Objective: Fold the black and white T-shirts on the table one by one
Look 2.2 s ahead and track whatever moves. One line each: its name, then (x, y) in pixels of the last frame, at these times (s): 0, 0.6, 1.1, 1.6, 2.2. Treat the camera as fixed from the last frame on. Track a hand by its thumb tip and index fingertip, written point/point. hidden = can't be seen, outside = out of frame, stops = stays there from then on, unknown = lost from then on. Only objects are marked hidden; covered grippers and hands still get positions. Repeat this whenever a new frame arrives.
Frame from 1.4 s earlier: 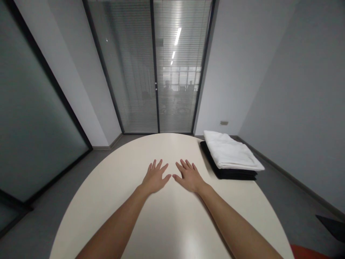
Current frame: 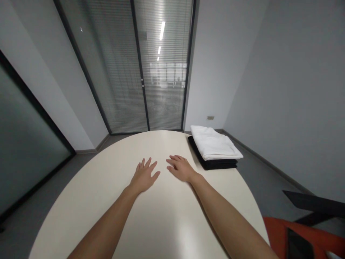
white T-shirt: (214, 144) (212, 144) (209, 144) (178, 173) (173, 173)
left hand: (159, 171)/(157, 162) (159, 171)/(157, 162) (158, 172)/(156, 162) (180, 171)/(165, 148) (155, 148)/(159, 144)
right hand: (168, 167)/(167, 160) (204, 129)/(211, 126) (205, 130)/(207, 127) (162, 149)/(159, 143) (178, 151)/(173, 144)

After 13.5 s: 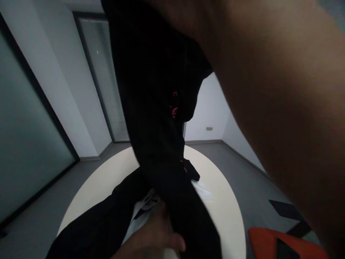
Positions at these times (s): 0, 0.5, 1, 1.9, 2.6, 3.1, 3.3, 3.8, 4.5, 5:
white T-shirt: (202, 191) (202, 191) (202, 191) (169, 199) hidden hidden hidden (149, 200) (127, 188) (125, 188)
black T-shirt with white and yellow print: (146, 206) (146, 206) hidden hidden (167, 159) (171, 160) (173, 161) hidden hidden hidden
black T-shirt with pink lettering: (162, 122) hidden hidden (160, 191) (161, 191) (161, 189) (161, 189) (144, 186) (126, 163) (123, 162)

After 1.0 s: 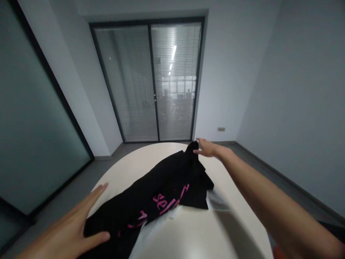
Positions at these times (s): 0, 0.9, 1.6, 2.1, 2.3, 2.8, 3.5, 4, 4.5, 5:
white T-shirt: (162, 224) (167, 219) hidden hidden hidden (146, 203) (124, 183) (122, 179) (116, 193) (116, 193)
black T-shirt with pink lettering: hidden (161, 190) (163, 189) (162, 187) (162, 187) (143, 182) (126, 156) (124, 154) (120, 161) (120, 161)

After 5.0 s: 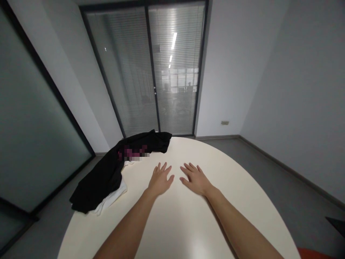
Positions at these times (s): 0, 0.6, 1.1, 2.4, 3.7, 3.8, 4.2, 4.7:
black T-shirt with pink lettering: (119, 158) (119, 158) (119, 158) (119, 158) (131, 174) (131, 174) (144, 175) (144, 177)
left hand: (173, 176)/(171, 167) (173, 176)/(171, 167) (171, 176)/(171, 168) (133, 161)/(124, 154) (162, 174)/(160, 161) (159, 173)/(160, 165) (181, 184)/(178, 176) (172, 183)/(174, 170)

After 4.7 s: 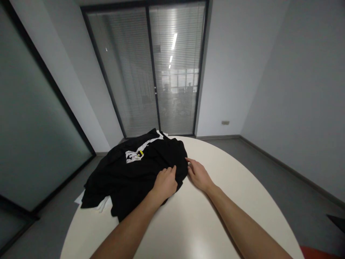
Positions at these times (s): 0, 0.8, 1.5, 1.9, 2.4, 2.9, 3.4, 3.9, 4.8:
black T-shirt with pink lettering: (147, 174) (146, 176) (147, 173) (151, 174) (155, 175) (157, 169) (172, 162) (177, 160) (170, 163)
left hand: (174, 180)/(176, 168) (180, 181)/(179, 162) (172, 168)/(171, 166) (170, 164)/(169, 162) (182, 161)/(179, 152) (153, 144)/(153, 140) (169, 152)/(162, 145) (169, 159)/(170, 151) (145, 149)/(144, 146)
right hand: (189, 167)/(185, 158) (187, 167)/(185, 166) (189, 175)/(184, 160) (196, 163)/(194, 158) (189, 159)/(185, 139) (183, 171)/(177, 158) (196, 147)/(195, 145) (195, 145)/(195, 141) (210, 142)/(209, 139)

